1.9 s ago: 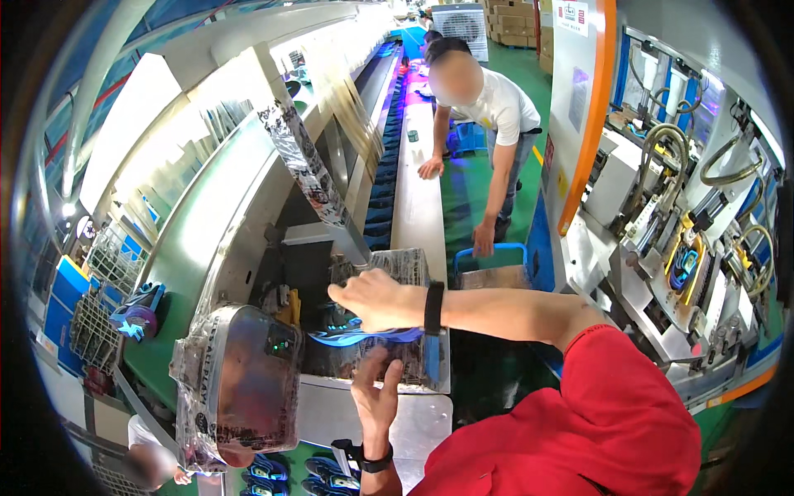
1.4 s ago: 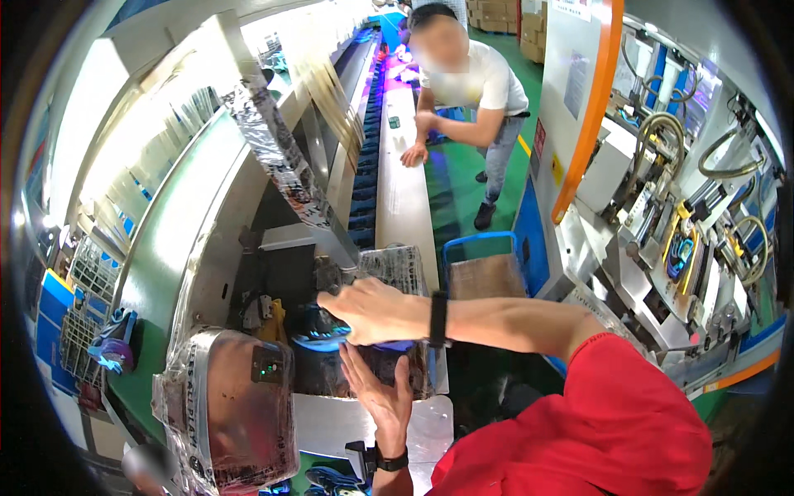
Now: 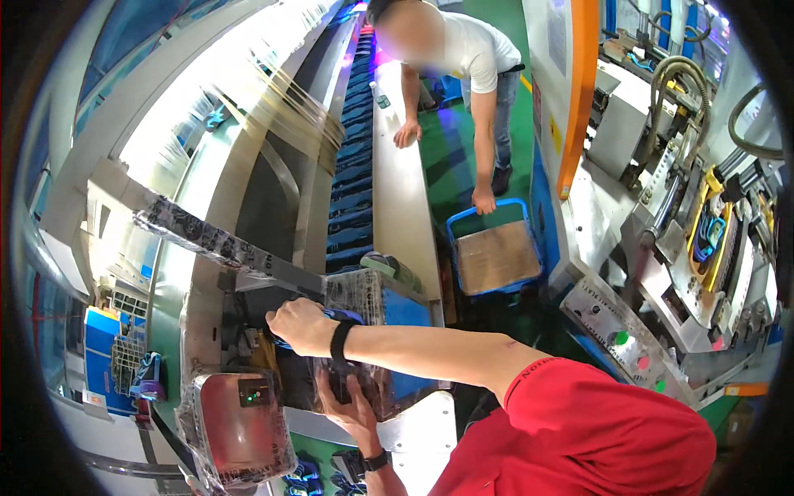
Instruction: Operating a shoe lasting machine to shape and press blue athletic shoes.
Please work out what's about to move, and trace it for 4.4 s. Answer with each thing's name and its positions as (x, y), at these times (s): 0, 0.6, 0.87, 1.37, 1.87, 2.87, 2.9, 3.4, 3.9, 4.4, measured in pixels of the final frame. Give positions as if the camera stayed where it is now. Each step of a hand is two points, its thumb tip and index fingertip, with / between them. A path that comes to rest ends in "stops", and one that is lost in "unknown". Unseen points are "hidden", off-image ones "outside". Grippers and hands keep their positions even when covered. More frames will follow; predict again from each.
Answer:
blue and black athletic shoe: (320, 332) (319, 334) (316, 331) (296, 335) (478, 319) (737, 377) (742, 371) (710, 239) stops
blue and black athletic shoe: (708, 238) (708, 238) (708, 238) (708, 238) (708, 238) (711, 226) (713, 227) (678, 279) (546, 336) (483, 424)
left hand: (349, 380)/(323, 371) (355, 378)/(339, 369) (358, 378)/(344, 370) (357, 377)/(343, 370) (473, 374)/(458, 332) (700, 234)/(695, 225) (701, 234)/(696, 228) (643, 291)/(640, 288) (529, 379)/(520, 371) (476, 443)/(476, 437)
right hand: (297, 332)/(286, 319) (306, 333)/(291, 314) (312, 335)/(294, 313) (314, 337)/(294, 318) (514, 379)/(535, 305) (738, 392)/(749, 388) (743, 384)/(754, 379) (720, 227)/(728, 226) (690, 257)/(693, 248) (605, 306)/(606, 301)

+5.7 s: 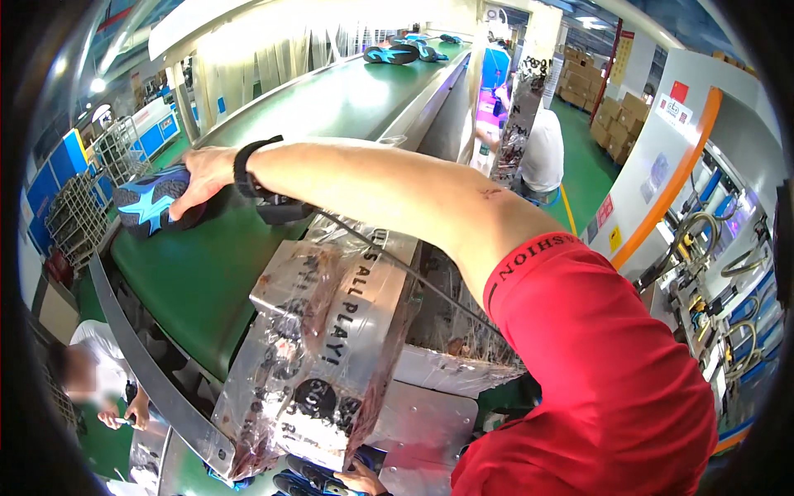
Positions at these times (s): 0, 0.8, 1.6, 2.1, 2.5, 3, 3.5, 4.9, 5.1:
blue and black athletic shoe: (354, 465) (336, 458) stops
blue and black athletic shoe: (159, 201) (420, 117) (553, 287) (541, 279) (680, 314) (720, 381) (721, 384) (694, 334) (694, 334)
blue and black athletic shoe: hidden hidden (684, 339) (684, 339) (684, 339) (684, 339) (685, 338) (547, 417) (454, 444)
blue and black athletic shoe: (391, 53) (391, 53) (391, 53) (391, 53) (391, 53) (391, 53) (391, 53) (391, 53) (367, 62)
left hand: (357, 460)/(334, 471) (408, 437)/(388, 432) (522, 332)/(496, 309) (511, 334)/(479, 312) (626, 327)/(613, 307) (686, 337)/(679, 334) (681, 334)/(678, 333) (538, 435)/(533, 432) (449, 466)/(445, 465)
right hand: (180, 220)/(195, 167) (389, 158)/(370, 94) (537, 316)/(542, 290) (508, 298)/(510, 265) (646, 338)/(650, 307) (704, 399)/(712, 395) (719, 393)/(724, 394) (603, 368)/(604, 366) (603, 289)/(600, 284)

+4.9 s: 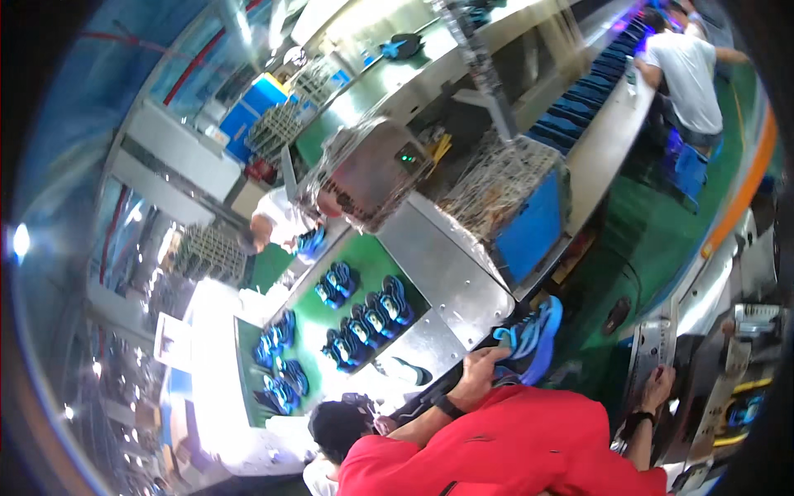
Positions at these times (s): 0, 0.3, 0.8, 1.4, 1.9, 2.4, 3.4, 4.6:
blue and black athletic shoe: (526, 341) (455, 314) (376, 269) (392, 293) hidden hidden hidden hidden
blue and black athletic shoe: (402, 47) (378, 64) (352, 85) (334, 100) (316, 53) (621, 344) hidden hidden
left hand: (506, 349)/(510, 348) (441, 329)/(441, 330) (372, 278)/(376, 284) (394, 283)/(391, 285) (412, 187)/(455, 187) (602, 343)/(629, 335) unknown
right hand: (658, 370)/(661, 369) (667, 246)/(668, 239) unknown

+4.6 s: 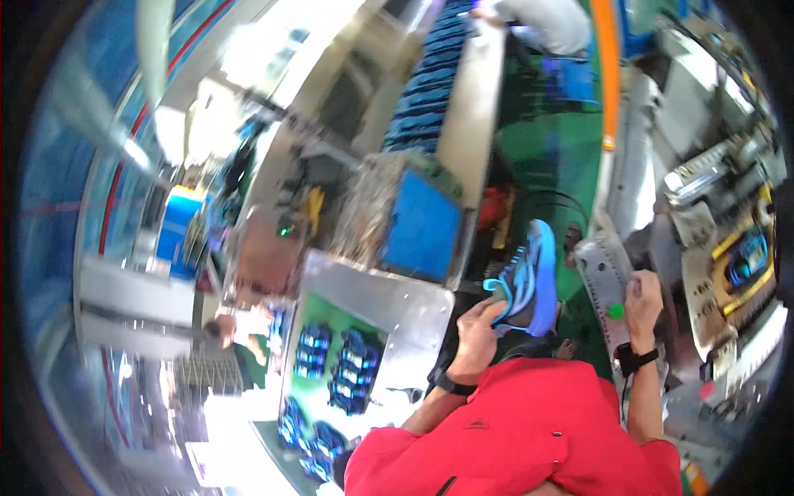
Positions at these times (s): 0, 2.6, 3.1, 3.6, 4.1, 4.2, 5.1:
blue and black athletic shoe: (526, 283) (281, 302) hidden hidden hidden hidden hidden
blue and black athletic shoe: hidden (259, 200) (413, 186) (647, 276) (701, 326) (699, 318) (659, 295)
left hand: (505, 309)/(503, 298) (305, 296)/(326, 254) (406, 227)/(422, 193) (427, 225)/(394, 186) (393, 236)/(384, 207) (394, 238)/(384, 208) (400, 238)/(385, 208)
right hand: (639, 284)/(643, 274) (255, 205)/(227, 178) (428, 204)/(453, 143) (664, 322)/(679, 284) (698, 383)/(709, 354) (699, 376)/(707, 347) (670, 339)/(673, 317)

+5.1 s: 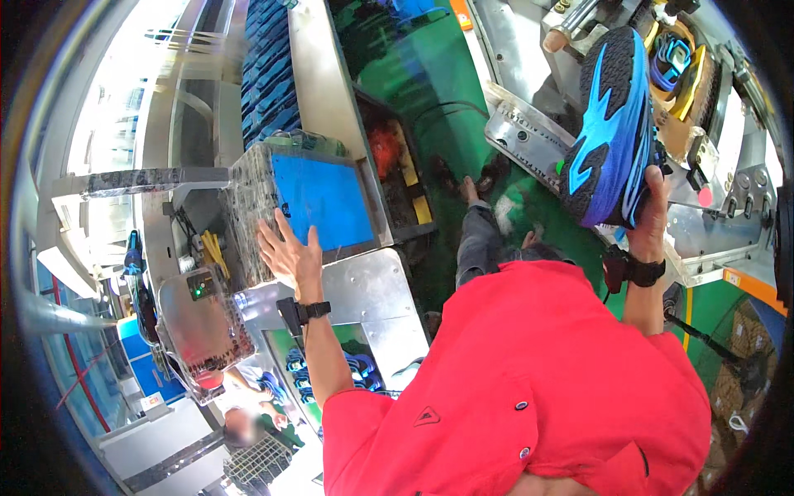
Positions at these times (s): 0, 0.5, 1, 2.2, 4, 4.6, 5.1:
blue and black athletic shoe: (610, 130) (611, 134) (603, 140) (688, 161) (665, 73) (670, 60) (670, 60)
blue and black athletic shoe: (670, 60) (670, 60) (670, 60) (670, 60) (402, 163) (438, 247) (378, 329)
left hand: (309, 231)/(276, 210) (308, 230)/(276, 209) (308, 229)/(276, 210) (364, 182)/(335, 164) (377, 217)/(374, 222) (422, 283)/(426, 281) (390, 353)/(393, 353)
right hand: (651, 166)/(636, 146) (647, 160)/(632, 148) (643, 168)/(629, 152) (709, 205)/(701, 183) (669, 54)/(683, 56) (548, 151)/(546, 145) (502, 99)/(501, 91)

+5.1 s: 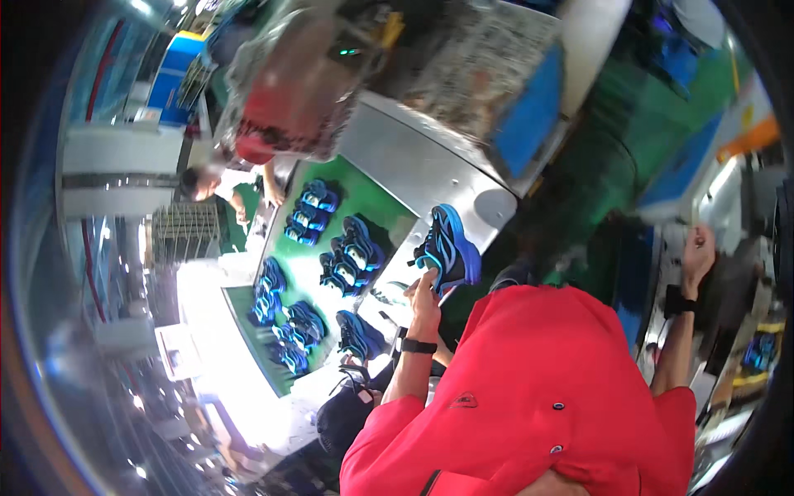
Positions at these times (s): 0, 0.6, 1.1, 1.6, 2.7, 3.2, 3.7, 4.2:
blue and black athletic shoe: hidden hidden hidden hidden hidden (757, 359) (757, 326) (663, 246)
blue and black athletic shoe: (449, 248) (368, 220) (351, 214) (338, 203) hidden hidden hidden hidden
blue and black athletic shoe: hidden (217, 46) (224, 26) outside (708, 444) (665, 493) (755, 355) (761, 357)
left hand: (430, 273)/(430, 275) (391, 231)/(386, 240) (391, 229)/(387, 240) (406, 186)/(419, 180) (734, 392)/(740, 372) (751, 349)/(752, 341) (724, 279)/(721, 280) (602, 256)/(598, 245)
right hand: (695, 230)/(698, 224) outside unknown

